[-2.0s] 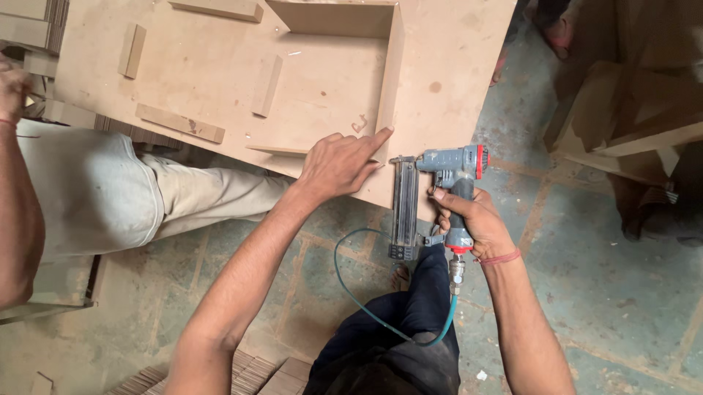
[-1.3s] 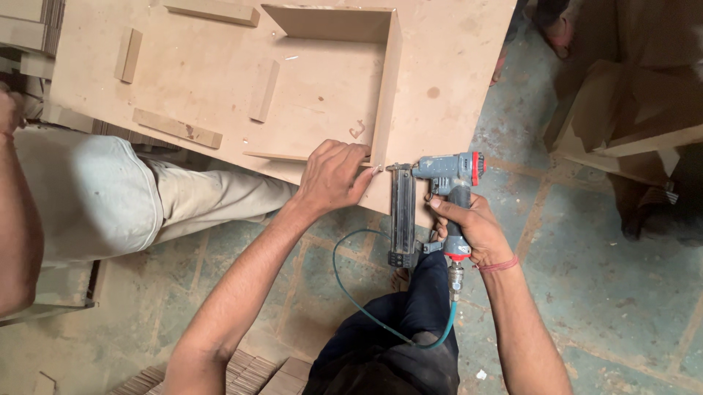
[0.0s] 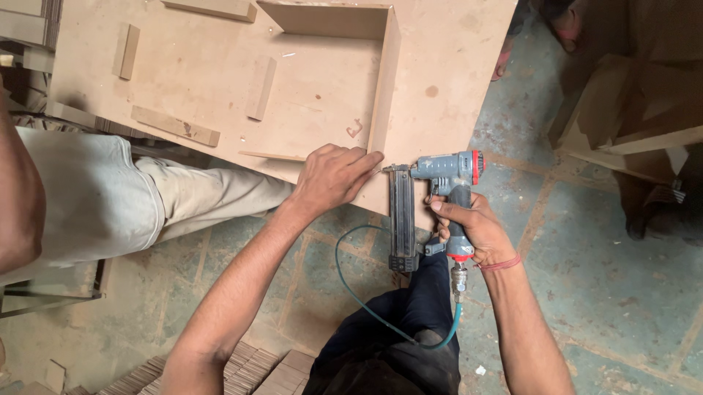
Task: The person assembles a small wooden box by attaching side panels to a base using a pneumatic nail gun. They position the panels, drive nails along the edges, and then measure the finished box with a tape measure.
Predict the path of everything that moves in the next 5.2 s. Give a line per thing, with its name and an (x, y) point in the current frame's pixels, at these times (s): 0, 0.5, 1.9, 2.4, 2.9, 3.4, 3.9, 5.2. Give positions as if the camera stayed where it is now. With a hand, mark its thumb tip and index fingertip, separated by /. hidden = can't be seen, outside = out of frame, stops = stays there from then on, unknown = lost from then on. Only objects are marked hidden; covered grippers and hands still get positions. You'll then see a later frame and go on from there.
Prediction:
wooden box frame: (328, 82) (328, 84) (327, 86) (325, 90) (326, 97) stops
left hand: (372, 171)/(378, 156) (372, 171)/(374, 165) (367, 170)/(372, 164) (366, 181)/(368, 137) (373, 187)/(375, 166) (352, 178)/(377, 153) stops
right hand: (435, 204)/(431, 202) (435, 203)/(433, 199) (435, 202)/(429, 197) (441, 207)/(436, 201) (440, 217)/(436, 209) (440, 218)/(437, 212) (432, 216)/(428, 212) (427, 223)/(426, 217)

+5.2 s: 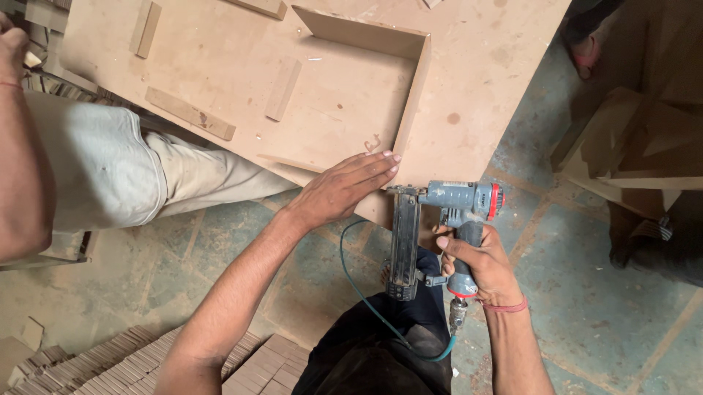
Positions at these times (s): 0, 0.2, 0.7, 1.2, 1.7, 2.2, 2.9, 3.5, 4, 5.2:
grey and red pneumatic nail gun: (446, 225) (453, 227) (450, 244) (378, 232) (352, 212) (351, 208) (352, 207) (350, 209) (346, 213) (364, 224)
wooden box frame: (347, 104) (347, 103) (338, 109) (336, 102) (337, 94) (337, 94) (336, 92) (338, 90) stops
left hand: (367, 185)/(397, 168) (364, 186)/(396, 168) (358, 198)/(385, 175) (368, 178)/(388, 163) (365, 166)/(387, 153) (368, 164)/(388, 152) (369, 162)/(388, 149) (370, 161)/(390, 150) (371, 160)/(391, 149) (376, 167)/(395, 153)
right hand: (440, 242)/(439, 234) (447, 243)/(445, 235) (446, 250)/(441, 239) (371, 240)/(377, 230) (338, 209)/(348, 204) (337, 202)/(347, 199) (338, 202)/(348, 199) (332, 203)/(345, 199) (327, 207)/(340, 202) (346, 221)/(362, 215)

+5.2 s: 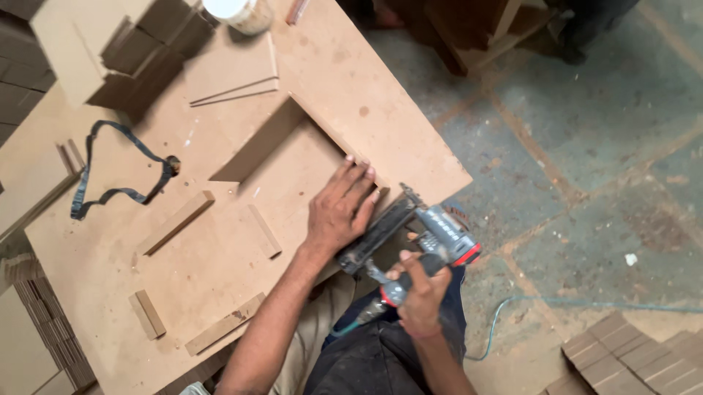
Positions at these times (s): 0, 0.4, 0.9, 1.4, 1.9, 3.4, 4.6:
grey and red pneumatic nail gun: (417, 241) (470, 158) (357, 54) (325, 53) (320, 41) (293, 55) (293, 55)
wooden box frame: (299, 181) (314, 198) (334, 197) (325, 171) (340, 162) (373, 210) (320, 182)
rectangular wooden side panel: (231, 64) (231, 64) (231, 64) (231, 64) (231, 64) (231, 64) (233, 85)
left hand: (372, 195)/(370, 173) (400, 203)/(390, 178) (441, 217)/(428, 215) (397, 186)/(383, 193) (394, 159)/(411, 180) (300, 229)/(304, 209) (399, 196)/(373, 192)
right hand: (405, 256)/(409, 240) (468, 169)/(470, 164) (363, 61)/(368, 62) (327, 46)/(351, 44) (317, 36)/(337, 6) (415, 293)/(423, 296) (276, 109)/(250, 69)

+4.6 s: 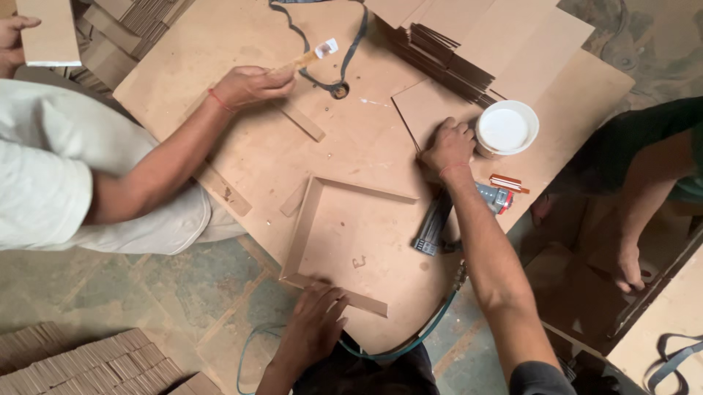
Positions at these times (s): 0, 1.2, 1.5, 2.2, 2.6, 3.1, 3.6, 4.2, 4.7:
rectangular wooden side panel: (432, 118) (432, 299) (402, 283) (391, 255) (390, 251) (387, 251) (384, 258) (390, 254) (389, 249)
left hand: (344, 323)/(344, 300) (354, 330)/(356, 316) (358, 333)/(358, 313) (370, 326)/(360, 315) (371, 322)/(364, 311) (370, 320)/(367, 302) (367, 320)/(374, 310) (368, 315)/(381, 306) (376, 305)/(376, 301)
right hand: (419, 156)/(454, 121) (425, 311)/(436, 297) (407, 290)/(417, 282) (383, 270)/(397, 264) (380, 273)/(398, 263) (375, 271)/(392, 265) (392, 227)/(418, 208) (395, 220)/(406, 199) (390, 212)/(399, 190)

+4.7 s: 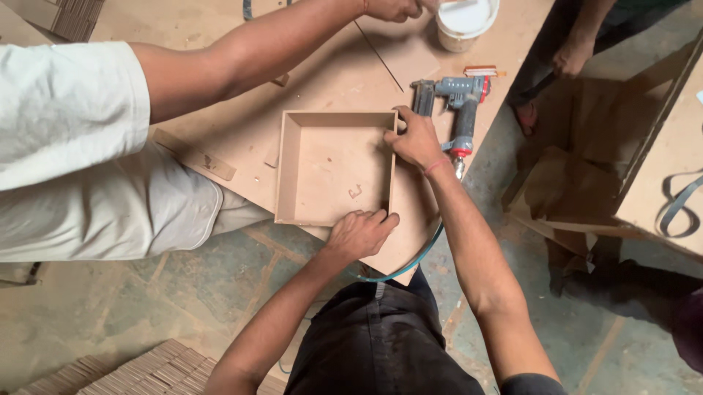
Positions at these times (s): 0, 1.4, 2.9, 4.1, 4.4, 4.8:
wooden box frame: (336, 169) (329, 167) (338, 158) (331, 153) stops
rectangular wooden side panel: (392, 167) (387, 166) (392, 159) (389, 149) stops
left hand: (387, 227)/(386, 222) (376, 233)/(372, 223) (376, 225)/(375, 221) (380, 220)/(377, 213) stops
right hand: (388, 130)/(394, 108) (397, 198)/(382, 180) (389, 223)/(374, 194) (399, 223)/(394, 212) (381, 239)/(380, 214) (375, 243)/(376, 219)

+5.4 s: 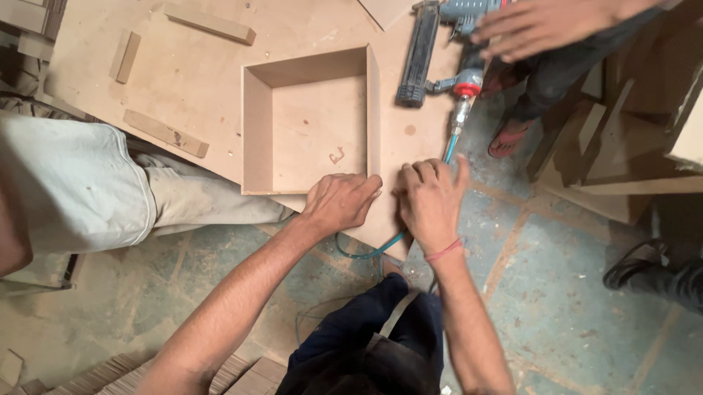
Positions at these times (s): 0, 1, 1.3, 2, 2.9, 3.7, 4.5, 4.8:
grey and red pneumatic nail gun: (448, 39) (448, 39) (448, 39) (448, 39) (448, 39) (473, 26) (453, 190) (451, 189)
wooden box frame: (311, 124) (333, 125) (334, 121) (332, 120) (333, 120) (329, 118) (329, 109) (330, 109)
rectangular wooden side panel: (375, 114) (392, 106) (394, 102) (391, 100) (393, 101) (391, 105) (390, 97) (391, 96)
left hand: (374, 193)/(369, 188) (390, 196)/(386, 192) (391, 193)/(387, 188) (387, 195)/(394, 164) (391, 189)/(387, 178) (392, 186)/(388, 175) (393, 178)/(389, 164) (395, 178)/(391, 164)
right hand: (404, 189)/(400, 170) (397, 171)/(392, 138) (398, 168)/(393, 138) (395, 157)/(390, 136) (398, 158)/(390, 135) (480, 41)/(512, 32) (464, 172)/(459, 190) (455, 175)/(454, 191)

